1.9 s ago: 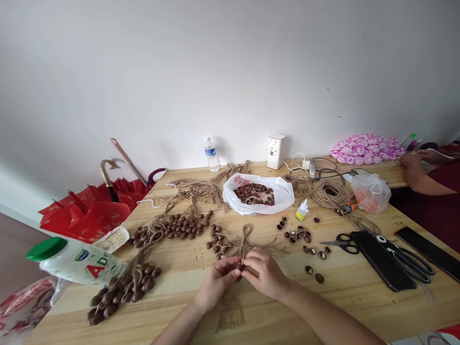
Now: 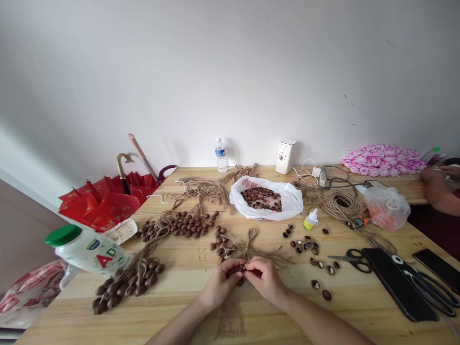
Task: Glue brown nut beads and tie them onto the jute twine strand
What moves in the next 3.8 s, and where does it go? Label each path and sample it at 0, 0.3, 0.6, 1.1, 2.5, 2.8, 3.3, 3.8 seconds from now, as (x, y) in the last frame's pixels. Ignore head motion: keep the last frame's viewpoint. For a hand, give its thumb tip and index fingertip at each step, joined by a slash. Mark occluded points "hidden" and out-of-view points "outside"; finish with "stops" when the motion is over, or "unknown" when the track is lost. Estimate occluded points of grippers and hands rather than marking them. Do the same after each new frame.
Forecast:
left hand: (246, 273)/(247, 264) (244, 274)/(248, 267) (246, 273)/(248, 266) (237, 265)/(242, 260) (242, 275)/(242, 259) (243, 276)/(242, 263) (238, 268)/(242, 260) (237, 266)/(241, 260)
right hand: (244, 271)/(245, 275) (243, 271)/(244, 276) (244, 271)/(244, 276) (247, 272)/(241, 267) stops

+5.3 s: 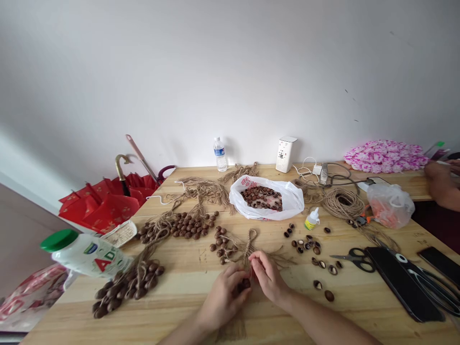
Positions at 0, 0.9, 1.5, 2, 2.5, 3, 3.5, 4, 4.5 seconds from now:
left hand: (248, 289)/(253, 280) (247, 286)/(252, 278) (247, 285)/(252, 278) (246, 281)/(249, 265) (238, 269)/(239, 252) (241, 273)/(238, 257) (249, 299)/(249, 268) (231, 277)/(231, 272) (235, 280)/(242, 273)
right hand: (254, 260)/(249, 264) (252, 261)/(247, 262) (251, 262)/(246, 263) (253, 261)/(247, 262) (253, 261)/(247, 260) (251, 265)/(248, 258) (258, 259)/(254, 257) (251, 299)/(252, 278) (243, 291)/(246, 278)

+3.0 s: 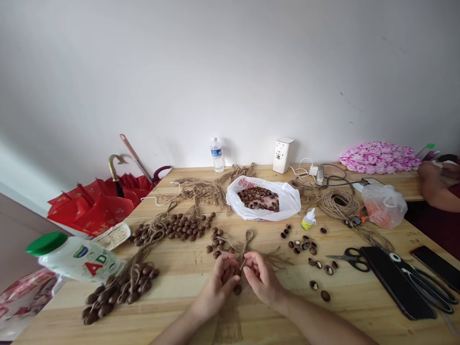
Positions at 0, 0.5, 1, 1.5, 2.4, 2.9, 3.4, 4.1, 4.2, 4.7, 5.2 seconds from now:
left hand: (237, 275)/(234, 259) (245, 301)/(246, 269) (227, 279)/(228, 274) (232, 282)/(238, 275) (222, 270)/(228, 266) (220, 271)/(224, 267) (222, 272)/(225, 265) (243, 285)/(245, 274) (244, 285)/(245, 274) (241, 283)/(245, 270) (242, 284)/(245, 278)
right hand: (247, 266)/(245, 260) (255, 260)/(251, 259) (247, 301)/(248, 279) (240, 293)/(242, 280) (239, 290)/(243, 285) (237, 296)/(243, 294) (242, 282)/(243, 280) (239, 284)/(240, 282) (237, 287)/(240, 282) (239, 288)/(240, 280) (240, 287)/(241, 284)

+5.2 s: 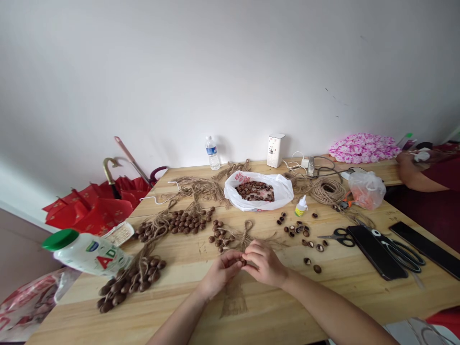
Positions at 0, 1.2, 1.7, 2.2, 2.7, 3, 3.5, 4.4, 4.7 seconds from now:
round brown nut bead: (243, 262) (241, 259) (240, 261) (239, 261) (222, 251) (221, 252) hidden hidden hidden
left hand: (244, 262)/(246, 258) (243, 263)/(244, 257) (242, 264)/(247, 262) (239, 265)/(244, 263) (222, 256)/(224, 252) (220, 255)/(224, 247) (236, 270)/(243, 258) (234, 258)/(230, 273) (261, 263)/(254, 277)
right hand: (243, 265)/(242, 263) (244, 260)/(239, 255) (243, 262)/(241, 261) (243, 262)/(240, 261) (247, 257)/(241, 256) (247, 256)/(241, 256) (248, 273)/(251, 283) (316, 232)/(310, 227) (300, 234)/(298, 226)

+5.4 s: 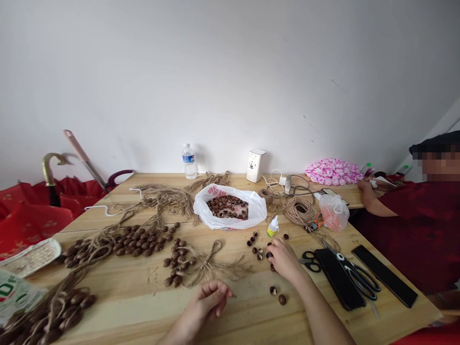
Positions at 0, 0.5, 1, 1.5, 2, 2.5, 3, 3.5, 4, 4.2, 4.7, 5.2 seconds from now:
small glue bottle with yellow label: (273, 226) (273, 226) (273, 226) (273, 226) (273, 226) (273, 226) (273, 226) (273, 226) (273, 226) (274, 225) (257, 269) (246, 273)
dark hollow nut shell: (269, 255) (233, 287) (230, 288) (232, 294) (232, 295) (230, 292) (232, 295) (230, 292) (231, 291) (228, 285) (224, 283) (225, 283)
left hand: (228, 284)/(230, 297) (228, 286)/(238, 292) (228, 288)/(235, 282) (231, 293)/(236, 287) (229, 295)/(237, 289) (228, 291)/(234, 291) (231, 296)/(236, 291) (227, 292)/(234, 286) (228, 291)/(234, 285) (225, 288)/(231, 282) (221, 285)/(228, 276) (221, 282)/(227, 279)
right hand: (270, 258)/(267, 255) (237, 288)/(236, 283) (234, 287)/(234, 291) (238, 285)/(237, 297) (236, 286)/(240, 297) (235, 284)/(237, 297) (236, 290)/(234, 295) (243, 274)/(244, 283) (274, 227)/(282, 221) (268, 226)/(275, 222) (254, 280)/(249, 256) (244, 287)/(237, 264)

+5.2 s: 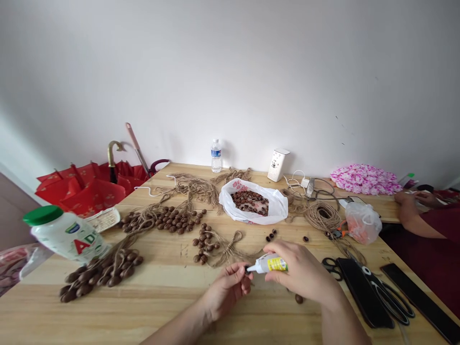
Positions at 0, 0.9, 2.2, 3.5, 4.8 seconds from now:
small glue bottle with yellow label: (269, 265) (260, 245) stops
left hand: (244, 268)/(249, 267) (245, 273)/(250, 273) (247, 275)/(252, 275) stops
right hand: (267, 276)/(262, 255) (254, 245)/(257, 237) (255, 235)/(256, 234) (256, 235)/(258, 234) (253, 239)/(258, 236)

